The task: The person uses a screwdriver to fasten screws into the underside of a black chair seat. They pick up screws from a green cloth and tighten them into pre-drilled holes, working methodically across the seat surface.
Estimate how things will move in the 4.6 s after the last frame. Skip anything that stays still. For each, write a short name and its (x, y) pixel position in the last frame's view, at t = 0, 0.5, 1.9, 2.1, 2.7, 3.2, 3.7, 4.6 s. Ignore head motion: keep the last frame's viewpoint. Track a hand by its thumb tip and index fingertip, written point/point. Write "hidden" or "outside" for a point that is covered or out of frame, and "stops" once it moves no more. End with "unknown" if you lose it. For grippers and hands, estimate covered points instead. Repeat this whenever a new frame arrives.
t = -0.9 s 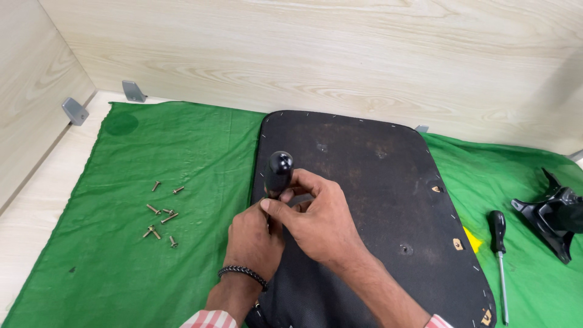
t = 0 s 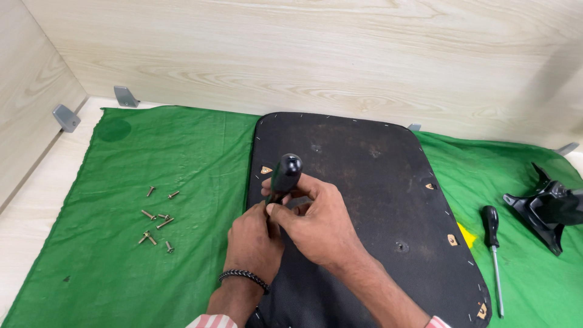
black-handled screwdriver: (282, 183) (282, 187) (288, 185) (280, 178) (278, 177) (285, 181) (270, 182) (277, 176)
left hand: (272, 214)/(275, 213) (269, 221)/(274, 217) (274, 213)/(275, 213) (272, 212)/(276, 200) (270, 218)/(278, 206) (273, 216)/(273, 211) stops
right hand: (268, 207)/(264, 189) (268, 212)/(264, 196) (266, 209)/(277, 199) (270, 205)/(263, 190) (276, 203)/(269, 191) (271, 205)/(270, 191) (262, 208)/(271, 198) (269, 202)/(266, 190)

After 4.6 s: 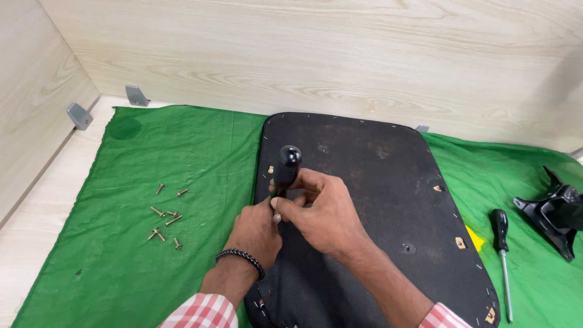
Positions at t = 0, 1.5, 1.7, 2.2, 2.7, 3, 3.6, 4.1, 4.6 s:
black-handled screwdriver: (283, 176) (298, 178) (298, 178) (287, 179) stops
right hand: (275, 201)/(272, 190) (277, 199)/(284, 196) (277, 200)/(294, 199) (272, 203)/(279, 195) (276, 200)/(274, 185) (274, 204)/(289, 202) (272, 206)/(288, 202) (272, 202)/(274, 185) (277, 207)/(271, 179)

